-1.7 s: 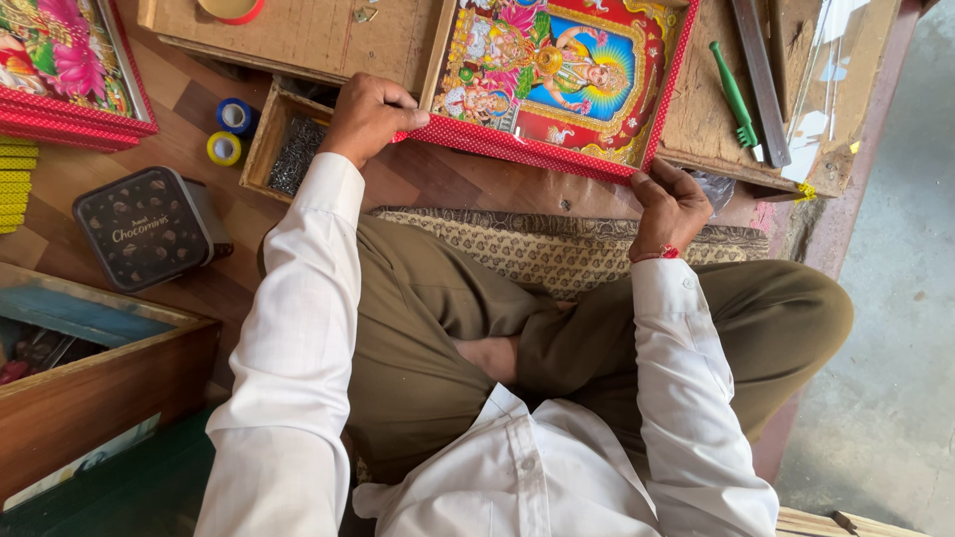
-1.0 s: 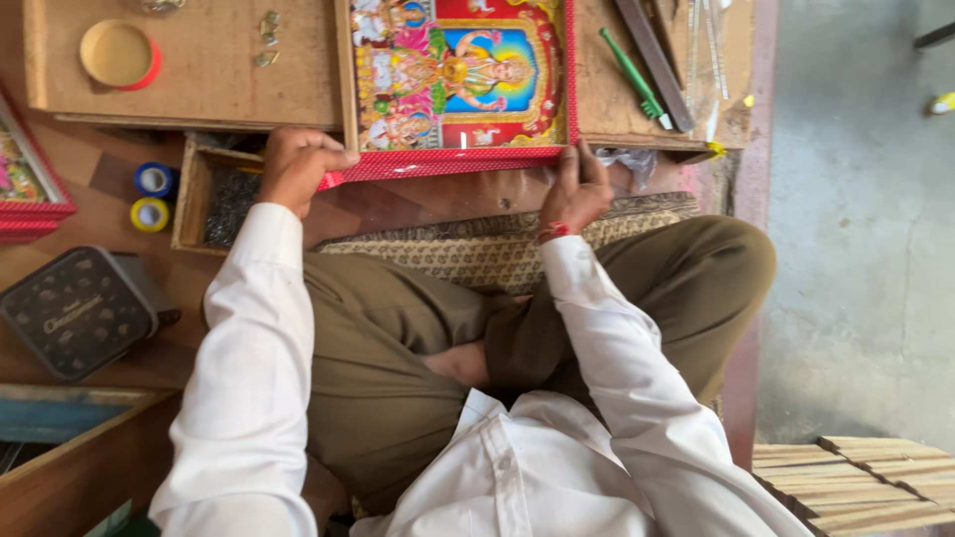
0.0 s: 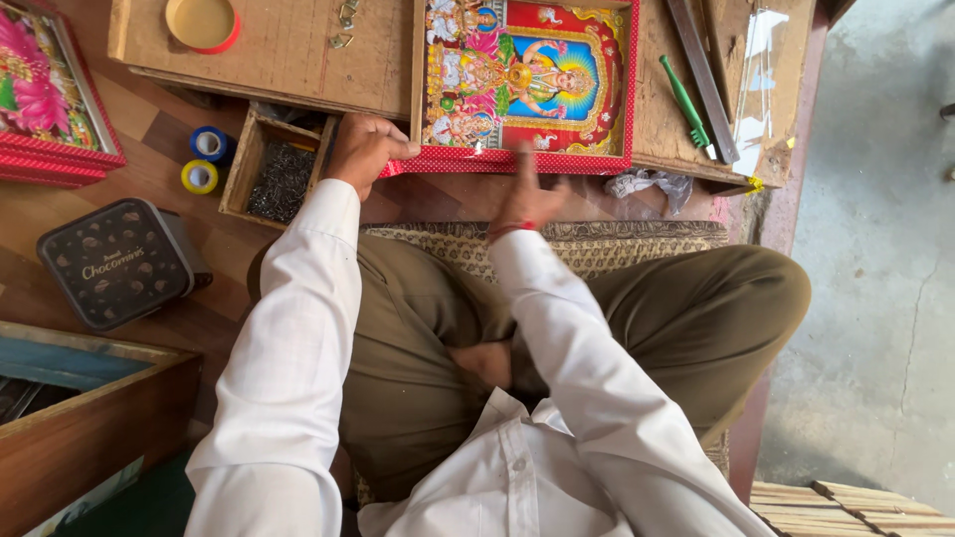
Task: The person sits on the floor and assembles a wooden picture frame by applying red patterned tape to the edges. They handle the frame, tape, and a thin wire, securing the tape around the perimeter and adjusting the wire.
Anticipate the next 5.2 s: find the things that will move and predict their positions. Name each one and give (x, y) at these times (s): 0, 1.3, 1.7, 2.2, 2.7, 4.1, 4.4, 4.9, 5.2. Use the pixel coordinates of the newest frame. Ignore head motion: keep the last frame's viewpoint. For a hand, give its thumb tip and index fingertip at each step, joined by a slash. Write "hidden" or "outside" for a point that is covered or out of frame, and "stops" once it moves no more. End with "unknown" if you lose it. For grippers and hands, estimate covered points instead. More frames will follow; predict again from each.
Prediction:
deity picture frame with red taped edges: (525, 78) (523, 108) (532, 213) (531, 200) (557, 197) (515, 194) (502, 189) (492, 192) (494, 196)
red patterned tape roll: (389, 167) (672, 276) hidden hidden hidden (677, 199) stops
left hand: (419, 146)/(416, 143) (511, 220)/(476, 171) (542, 203)/(540, 183) (521, 166)/(525, 184) (541, 159)/(525, 175) (428, 163)/(427, 163) (419, 153)/(418, 163) (417, 158)/(412, 164) (408, 162)/(416, 156)
right hand: (529, 138)/(562, 167) (627, 204)/(630, 173) (586, 205)/(566, 197) (564, 223)/(570, 185) (627, 183)/(634, 178) (546, 217)/(540, 191) (535, 215)/(531, 188) (515, 196)/(518, 176) (521, 204)/(522, 182)

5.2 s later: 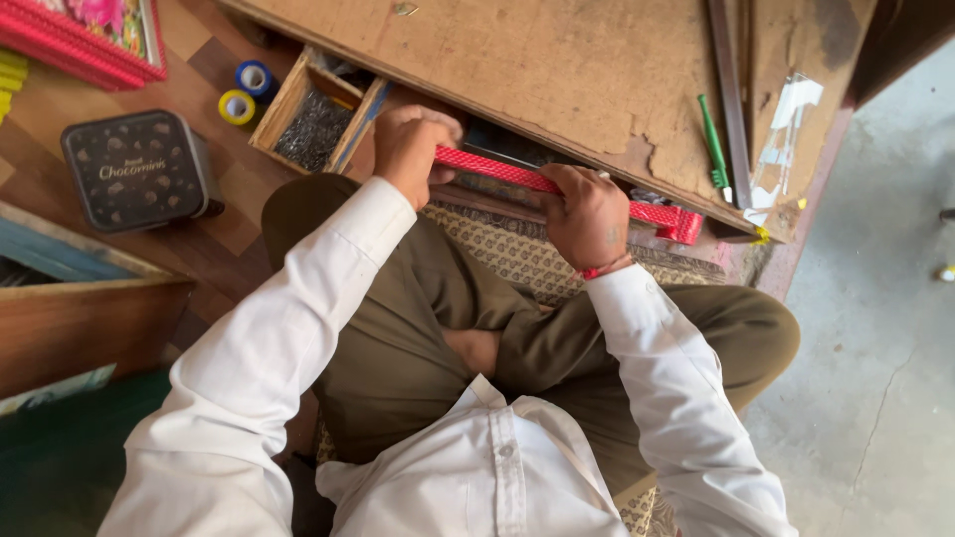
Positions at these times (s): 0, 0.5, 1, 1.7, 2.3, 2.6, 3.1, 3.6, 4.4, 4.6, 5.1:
deity picture frame with red taped edges: (515, 179) (575, 197) (548, 188) (532, 181) (535, 186) (553, 115) (559, 92) (575, 70) (582, 79) (578, 85) (571, 91)
red patterned tape roll: (682, 227) (682, 227) (680, 216) hidden hidden hidden (611, 230) (611, 230) (529, 192) (458, 150) (451, 141)
left hand: (443, 130)/(451, 125) (555, 217)/(576, 162) (670, 229)/(685, 200) (629, 213)/(618, 207) (458, 156)/(444, 126) (437, 104)/(395, 65) (479, 160)/(481, 157) (498, 163)/(483, 169) (527, 220)/(516, 205) (472, 171)/(446, 155) (470, 163)/(460, 137)
right hand: (539, 192)/(544, 172) (720, 201)/(733, 189) (710, 215)/(696, 205) (691, 211)/(711, 204) (617, 204)/(648, 165) (647, 164)/(661, 145) (622, 170)/(608, 171) (635, 164)/(616, 162) (622, 167)/(609, 171) (621, 166)/(609, 171) (613, 205)/(626, 181)

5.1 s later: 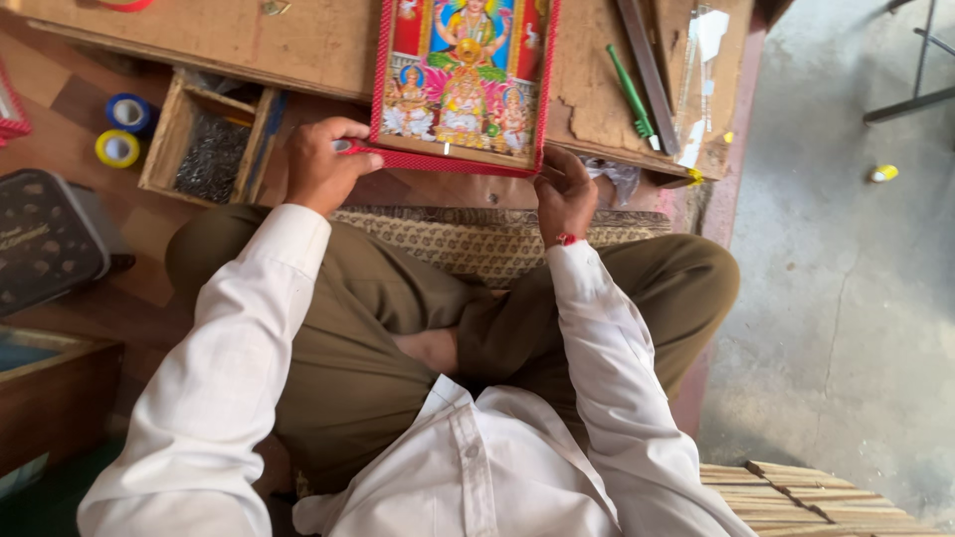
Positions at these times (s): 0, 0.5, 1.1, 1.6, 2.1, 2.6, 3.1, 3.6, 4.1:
deity picture frame with red taped edges: (467, 67) (467, 68) (464, 71) (462, 67) (459, 56) (451, 44) (473, 32) stops
red patterned tape roll: (345, 146) (343, 137) (346, 132) (352, 152) (367, 170) (362, 175) (385, 169) (393, 174) (387, 177)
narrow glass offcut: hidden hidden hidden hidden hidden hidden (694, 29) (719, 49) (588, 84)
left hand: (380, 162)/(364, 136) (377, 144)/(367, 132) (378, 136)/(365, 129) (377, 140)/(371, 132) (380, 148)/(381, 151) (382, 152)/(381, 149) (402, 143)/(400, 142) (411, 146)/(407, 146) (410, 153)/(409, 148)
right hand: (537, 177)/(545, 150) (533, 166)/(540, 160) (530, 165)/(537, 160) (537, 160)/(544, 145) (471, 135)/(516, 149) (419, 191)/(425, 197) (681, 78)/(708, 88) (687, 79)/(726, 68) (579, 126)/(626, 55)

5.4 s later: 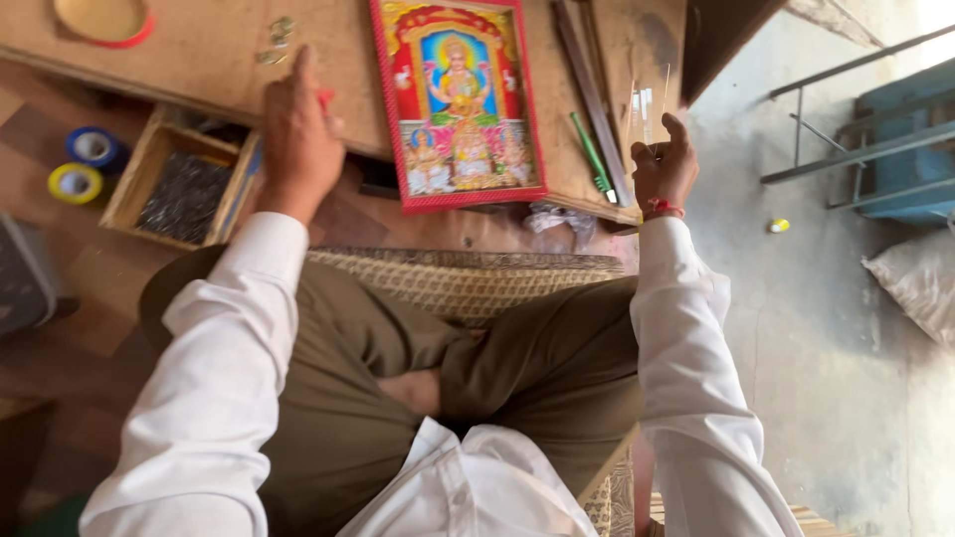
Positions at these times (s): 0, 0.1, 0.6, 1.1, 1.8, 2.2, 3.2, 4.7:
deity picture frame with red taped edges: (460, 97) (460, 97) (469, 95) (465, 92) (533, 125) (557, 131) (459, 209) (440, 230)
red patterned tape roll: (322, 104) (316, 81) (305, 86) stops
narrow glass offcut: (651, 112) (656, 119) (646, 139) stops
left hand: (332, 118)/(305, 49) (329, 100)/(305, 31) (401, 147)/(399, 158) (414, 149)/(414, 166) (526, 201)/(532, 210) (469, 160)/(426, 128) (403, 203)/(375, 167) (380, 192)/(376, 207)
right hand: (641, 146)/(666, 113) (654, 143)/(679, 114) (583, 131)/(607, 108) (401, 188)/(418, 158) (549, 210)/(531, 210) (665, 233)/(642, 194) (548, 217)/(549, 204) (513, 247)/(521, 223)

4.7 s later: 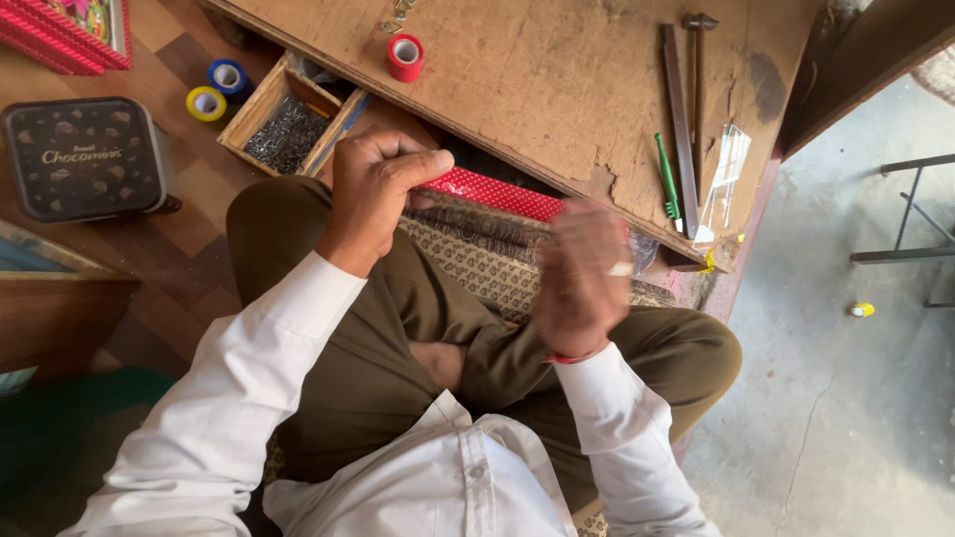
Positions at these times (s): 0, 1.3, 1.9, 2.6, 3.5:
deity picture frame with red taped edges: (489, 209) (512, 220) (490, 202) (499, 192) (614, 117)
left hand: (441, 153)/(435, 167) (461, 203)/(457, 180) (438, 182)/(435, 150) (567, 205)/(567, 193) (479, 175)/(474, 144)
right hand: (553, 232)/(566, 208) (572, 242)/(593, 216) (592, 204)/(615, 190) (636, 192)/(600, 193) (825, 186)/(793, 152)

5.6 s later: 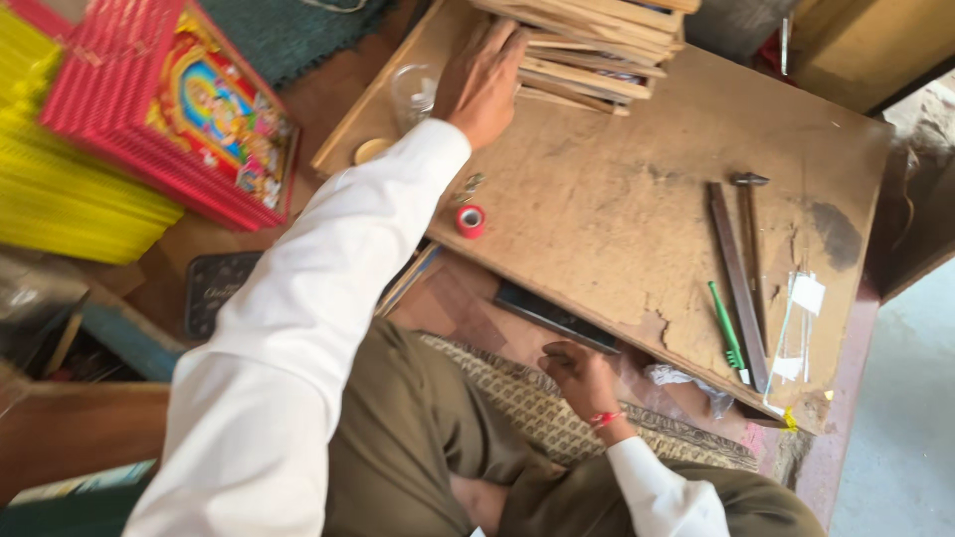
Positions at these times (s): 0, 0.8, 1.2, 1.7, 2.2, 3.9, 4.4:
deity picture frame with bare wooden edges: hidden hidden (662, 267) (592, 257) (583, 261) (595, 281) (595, 281)
clear glass pane: hidden hidden hidden hidden hidden (68, 405) (543, 292)
right hand: (541, 362)/(545, 348) (611, 325)/(606, 309) (736, 341)/(720, 331) (656, 330)/(659, 332) (630, 336)/(642, 325) (566, 359)/(568, 345) (661, 382)/(636, 347)

